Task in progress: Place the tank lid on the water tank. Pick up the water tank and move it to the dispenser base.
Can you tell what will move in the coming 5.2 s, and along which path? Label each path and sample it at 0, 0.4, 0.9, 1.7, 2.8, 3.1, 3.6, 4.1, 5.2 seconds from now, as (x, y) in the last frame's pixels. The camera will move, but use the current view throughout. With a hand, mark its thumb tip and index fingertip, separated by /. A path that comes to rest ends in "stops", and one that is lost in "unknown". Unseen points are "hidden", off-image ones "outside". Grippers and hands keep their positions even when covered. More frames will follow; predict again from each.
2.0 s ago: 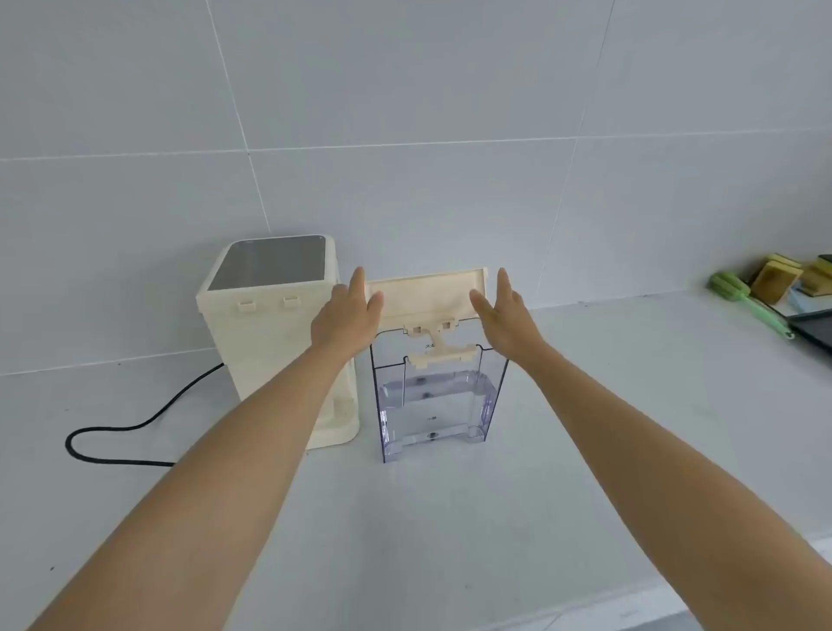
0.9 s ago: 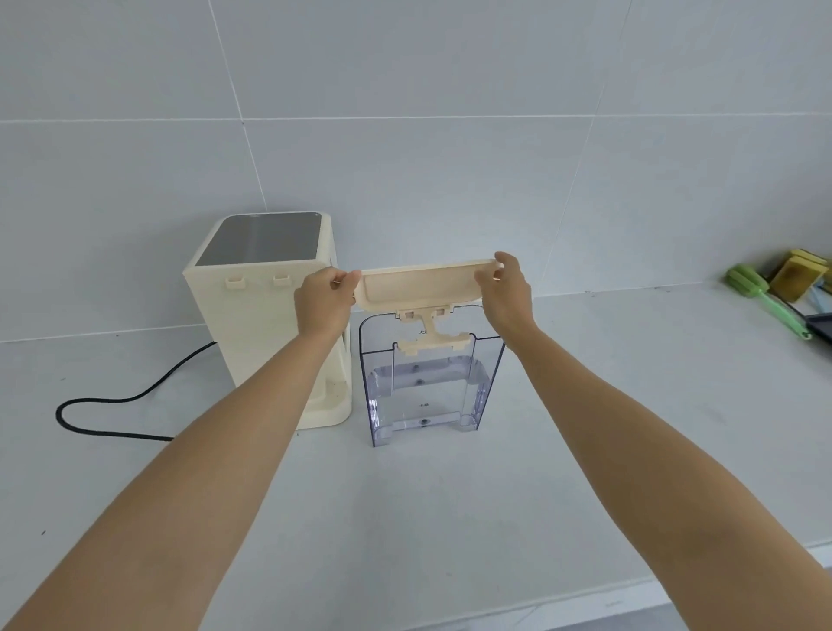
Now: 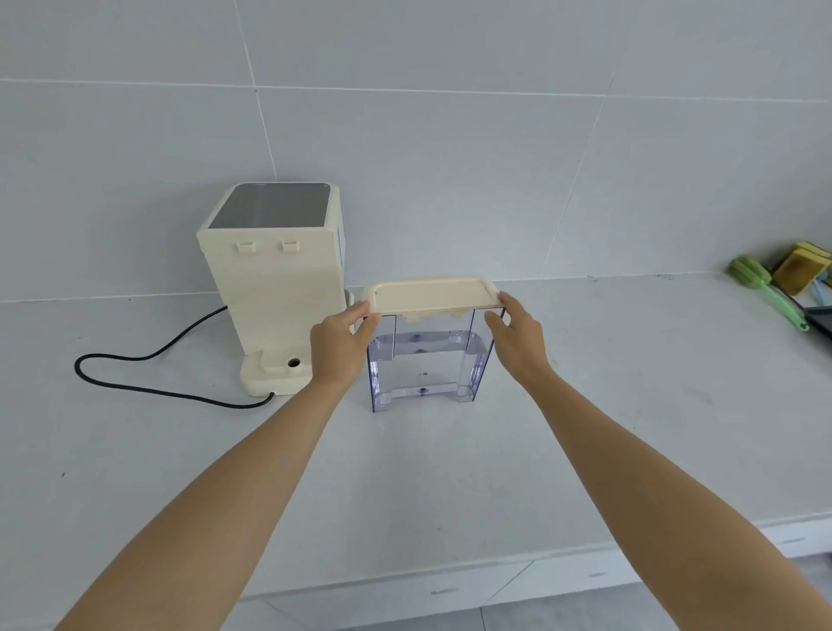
cream tank lid: (432, 295) (431, 295) (431, 296) (431, 298) (386, 330) (363, 348) (299, 342) (294, 314) (304, 311)
clear plastic water tank: (428, 355) (428, 355) (428, 355) (427, 358) (390, 392) (373, 430) (310, 419) (309, 385) (320, 376)
left hand: (374, 312)/(369, 305) (377, 333)/(364, 300) (378, 336)/(344, 290) (394, 347)/(381, 308) (422, 425)/(390, 339) (399, 419)/(378, 366) (282, 443)/(291, 379) (254, 376)/(246, 351) (300, 377)/(253, 339)
right hand: (495, 313)/(497, 294) (488, 328)/(501, 289) (491, 322)/(503, 300) (470, 343)/(461, 297) (423, 424)/(432, 370) (414, 423)/(399, 391) (332, 420)/(322, 391) (339, 340)/(386, 293) (336, 351)/(333, 300)

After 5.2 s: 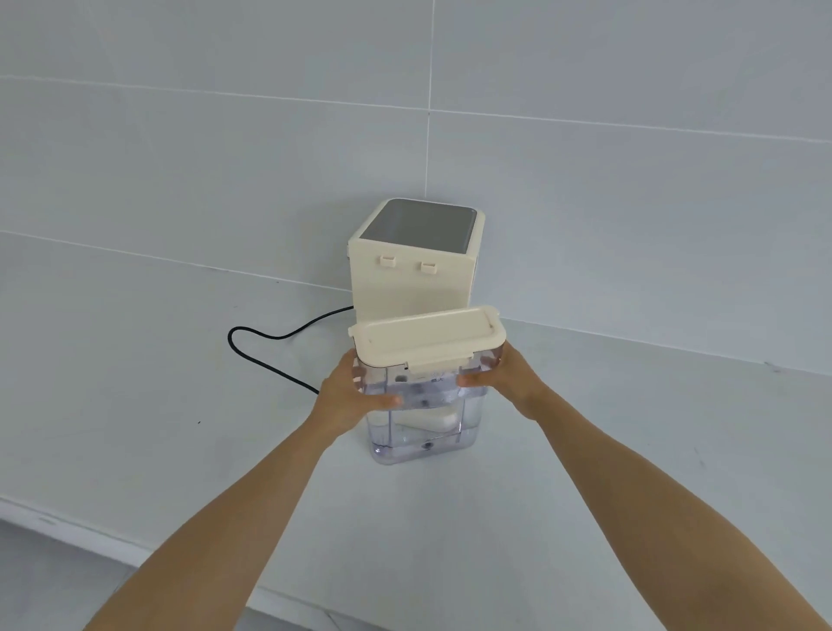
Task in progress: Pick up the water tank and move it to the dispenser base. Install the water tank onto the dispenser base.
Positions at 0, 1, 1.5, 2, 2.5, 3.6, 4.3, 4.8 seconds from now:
cream tank lid: (428, 336) (387, 207) (398, 187) (399, 204) (405, 232) (407, 257) (410, 264) (409, 266)
clear plastic water tank: (425, 403) (372, 292) (388, 270) (388, 281) (393, 304) (396, 324) (399, 329) (398, 332)
left hand: (410, 405)/(373, 351) (338, 270)/(342, 227) (352, 243)/(357, 207) (352, 261)/(357, 227) (354, 287)/(364, 255) (358, 310)/(365, 278) (362, 315)/(366, 284) (362, 320)/(370, 287)
right hand: (451, 387)/(457, 330) (402, 263)/(435, 243) (407, 239)/(442, 221) (412, 255)/(435, 239) (413, 279)/(442, 254) (416, 302)/(456, 258) (420, 308)/(457, 265) (415, 311)/(458, 264)

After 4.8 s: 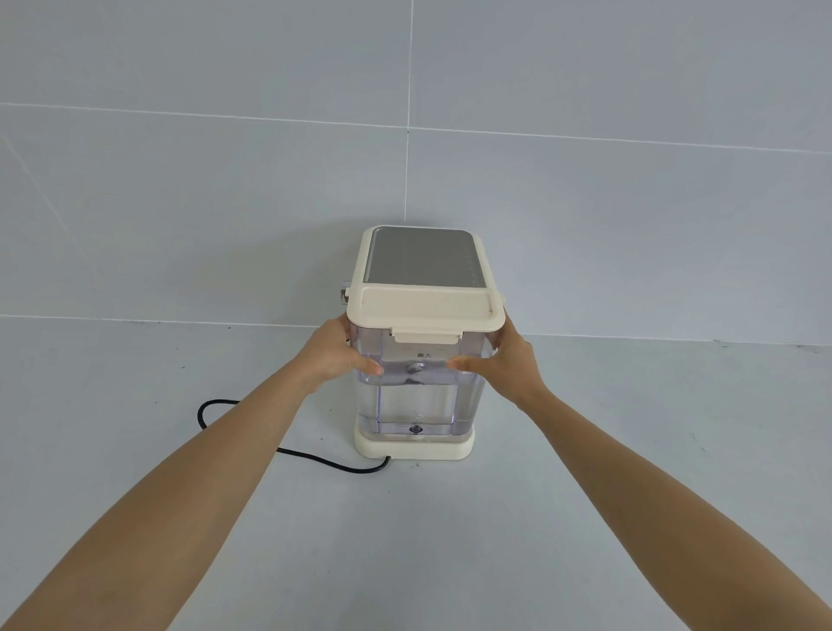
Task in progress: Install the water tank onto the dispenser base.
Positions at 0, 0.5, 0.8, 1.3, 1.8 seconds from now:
left hand: (380, 377)/(375, 334) (362, 280)/(374, 318) (369, 292)/(368, 308) (368, 291)/(369, 300) (356, 288)/(361, 297)
right hand: (446, 360)/(478, 300) (478, 303)/(466, 307) (482, 292)/(475, 315) (482, 294)/(486, 301) (495, 293)/(498, 304)

